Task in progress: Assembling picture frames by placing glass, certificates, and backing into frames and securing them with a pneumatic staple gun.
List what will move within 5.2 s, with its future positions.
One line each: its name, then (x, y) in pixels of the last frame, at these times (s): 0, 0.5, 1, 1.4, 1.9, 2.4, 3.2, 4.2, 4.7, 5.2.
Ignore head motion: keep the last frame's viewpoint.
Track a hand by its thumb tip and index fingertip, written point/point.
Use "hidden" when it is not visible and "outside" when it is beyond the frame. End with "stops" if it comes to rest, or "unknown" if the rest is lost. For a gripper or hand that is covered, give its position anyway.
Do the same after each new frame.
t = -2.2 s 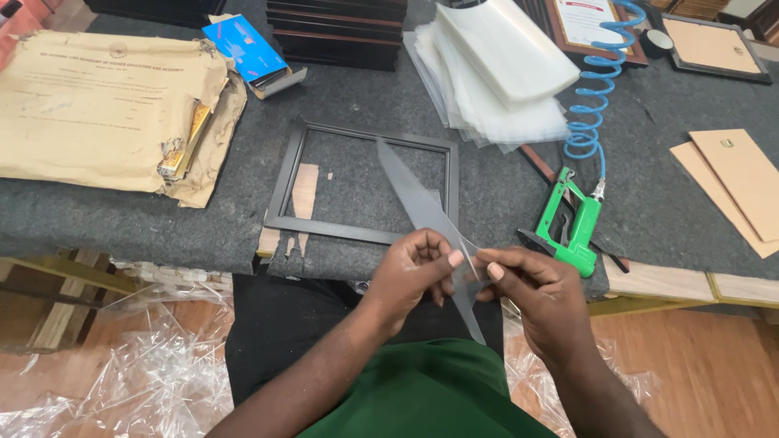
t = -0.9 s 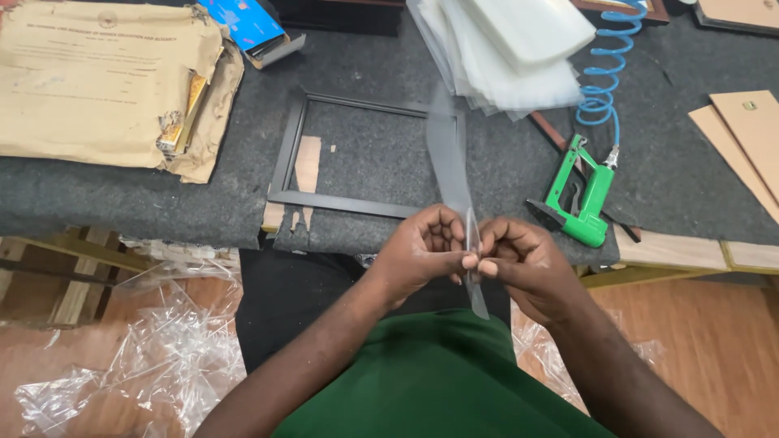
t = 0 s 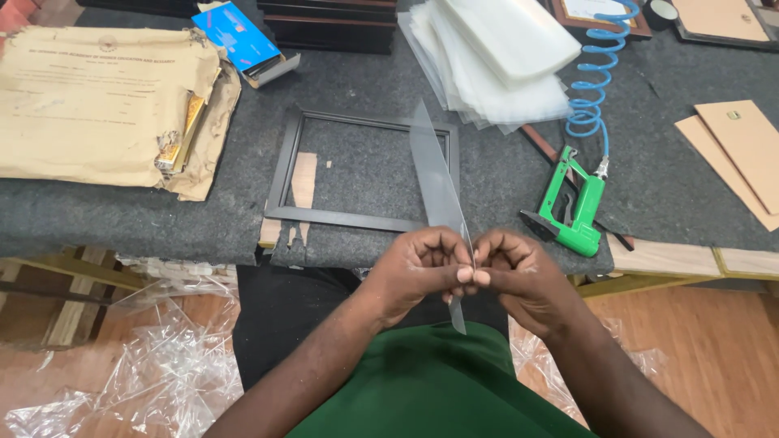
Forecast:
right hand: (479, 273)/(481, 259) (480, 279)/(485, 270) (483, 282)/(489, 272) (478, 273)/(476, 267) (477, 277)/(479, 262) (478, 281)/(477, 274) (479, 275)/(471, 246) (485, 279)/(472, 250) (475, 266)/(470, 236) (472, 263)/(466, 258)

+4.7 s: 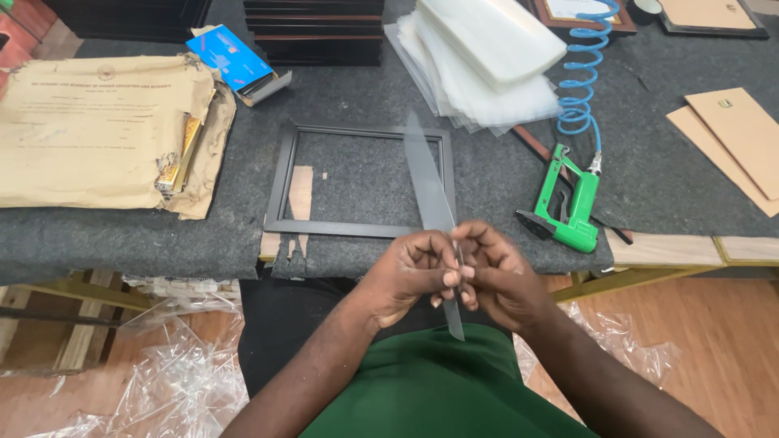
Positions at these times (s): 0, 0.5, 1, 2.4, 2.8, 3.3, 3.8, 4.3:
clear plastic glazing sheet: (435, 217) (427, 214) (423, 223) (352, 247) (400, 238) (192, 262) (285, 187) (382, 272)
thin transparent protective film: hidden hidden hidden hidden (411, 249) (520, 254) hidden hidden
left hand: (455, 273)/(449, 269) (451, 270)/(443, 259) (465, 280)/(441, 261) (312, 228)/(326, 209) (395, 283)/(411, 267) (129, 283)/(125, 281) (224, 118)/(224, 118) (274, 260)/(271, 249)
right hand: (466, 268)/(460, 239) (462, 265)/(457, 260) (491, 231)/(490, 233) (650, 213)/(625, 202) (419, 274)/(415, 265) (600, 254)/(606, 237) (727, 298)/(678, 321) (506, 258)/(496, 271)

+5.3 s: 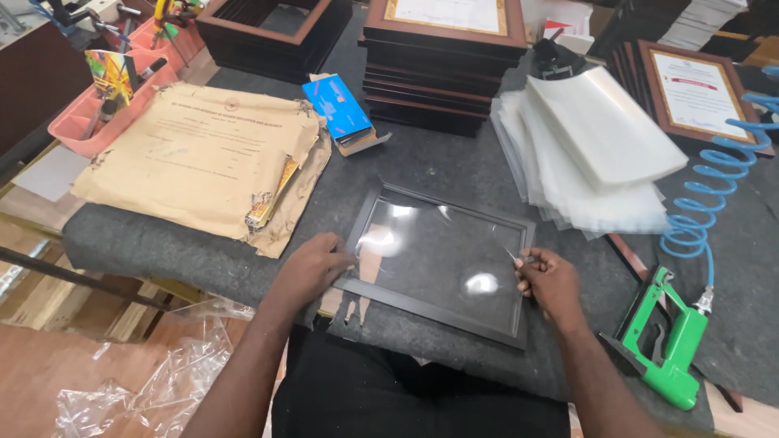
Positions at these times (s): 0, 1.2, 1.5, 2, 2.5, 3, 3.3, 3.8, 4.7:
clear plastic glazing sheet: (436, 253) (442, 265) (451, 264) (453, 266) (453, 264) (462, 246) (483, 237) (475, 163) (549, 172)
left hand: (346, 268)/(353, 262) (357, 276)/(353, 268) (363, 279)/(359, 272) (360, 248)/(361, 236) (372, 239)/(373, 236) (394, 236)/(393, 235) (389, 237)/(388, 234) (303, 108)/(304, 104) (430, 105)/(431, 105)
right hand: (518, 262)/(520, 252) (527, 275)/(541, 266) (541, 293)/(544, 285) (547, 294)/(549, 295) (540, 290)/(544, 282) (539, 290)/(537, 286) (577, 271)/(570, 268) (651, 216)/(647, 203) (696, 220)/(698, 206)

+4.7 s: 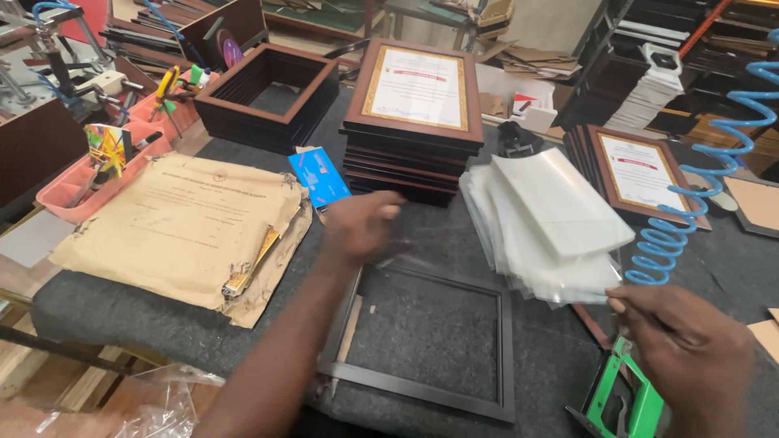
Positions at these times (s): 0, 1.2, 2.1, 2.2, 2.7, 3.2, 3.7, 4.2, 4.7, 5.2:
clear plastic glazing sheet: (499, 255) (453, 303) (443, 309) (433, 309) (435, 328) (441, 328) (443, 330) (439, 331) (433, 332) (430, 336)
left hand: (392, 201)/(396, 198) (371, 313)/(374, 303) (344, 267)/(347, 275) (326, 258)/(331, 261) (369, 300)/(361, 276) (375, 301)/(363, 271) (371, 278)/(370, 282) (360, 279)/(347, 284) (351, 299)/(355, 278) (353, 301)/(356, 280)
right hand: (620, 304)/(621, 291) (573, 325)/(574, 312) (563, 342)/(563, 331) (544, 341)/(542, 329) (506, 346)/(503, 344) (510, 349)/(510, 344) (523, 348)/(520, 342) (525, 350)/(523, 345) (512, 353)/(509, 349) (510, 353)/(507, 350)

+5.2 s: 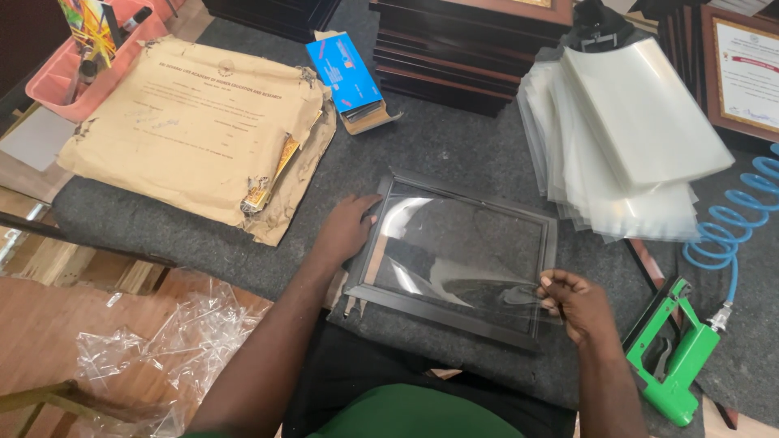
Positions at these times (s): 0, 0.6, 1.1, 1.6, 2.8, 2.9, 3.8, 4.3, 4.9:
gold-bordered certificate: hidden hidden hidden hidden (392, 199) (420, 271) (524, 248) (462, 255) (447, 252)
left hand: (376, 219)/(380, 195) (383, 235)/(382, 196) (385, 231)/(388, 200) (329, 179)/(321, 160) (235, 212)/(214, 205) (274, 236)/(269, 240) (394, 207)/(410, 201) (384, 246)/(409, 239) (387, 250)/(398, 238)
right hand: (546, 281)/(542, 276) (539, 281)/(537, 277) (540, 280)/(551, 267) (558, 284)/(561, 276) (547, 255)/(509, 258) (560, 242)/(501, 246) (667, 275)/(659, 265) (549, 277)/(552, 266) (526, 282)/(534, 265)

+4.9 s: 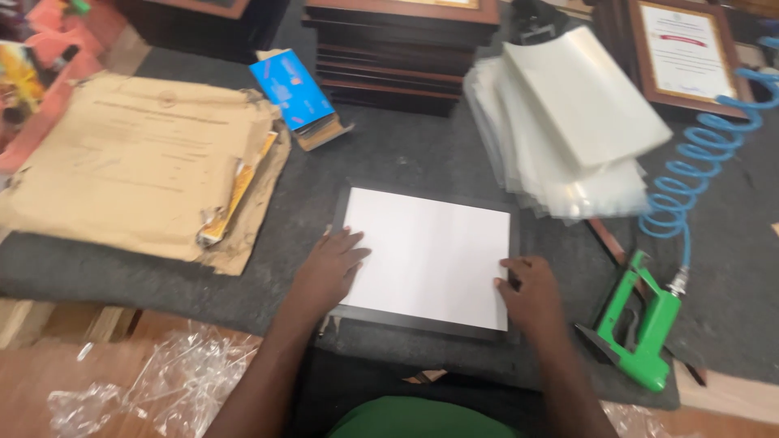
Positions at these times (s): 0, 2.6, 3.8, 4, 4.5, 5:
gold-bordered certificate: (426, 257) (380, 246) (380, 246) hidden hidden hidden
brown backing board with hanger: hidden outside (451, 248) (428, 247) (423, 249) (428, 244)
green pneumatic staple gun: (634, 322) (634, 322) (634, 322) (634, 322) (634, 322) (636, 298)
left hand: (359, 265)/(369, 251) (317, 247)/(305, 239) (345, 261)/(328, 231) (346, 256)/(331, 234) (350, 273)/(330, 233) (349, 267)/(331, 233)
right hand: (500, 280)/(506, 262) outside (524, 242)/(519, 232) (503, 246)/(503, 242) (493, 279)/(512, 247) (633, 275)/(669, 279)

